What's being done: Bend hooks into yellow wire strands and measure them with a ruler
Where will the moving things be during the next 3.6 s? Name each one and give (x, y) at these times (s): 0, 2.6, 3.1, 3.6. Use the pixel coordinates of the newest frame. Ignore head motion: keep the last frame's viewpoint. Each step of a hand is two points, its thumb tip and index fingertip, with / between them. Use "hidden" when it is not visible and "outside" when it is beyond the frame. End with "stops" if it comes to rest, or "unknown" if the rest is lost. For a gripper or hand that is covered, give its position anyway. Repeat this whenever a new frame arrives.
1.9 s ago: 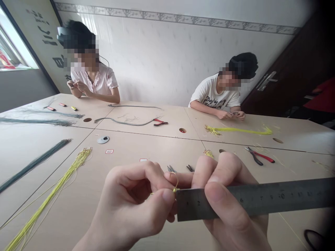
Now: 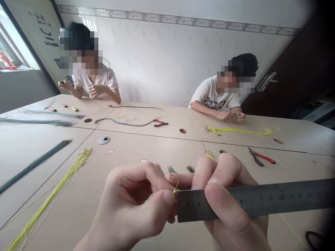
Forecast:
yellow wire strand with hook: (175, 190) hidden hidden (169, 171)

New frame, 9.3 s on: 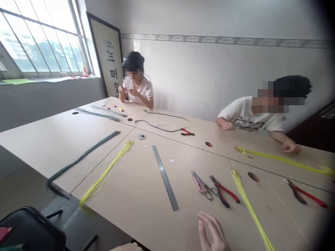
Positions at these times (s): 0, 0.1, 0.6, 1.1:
right hand: (200, 223)/(196, 216) (186, 221)/(183, 210) (174, 216)/(172, 206) (175, 214)/(172, 206)

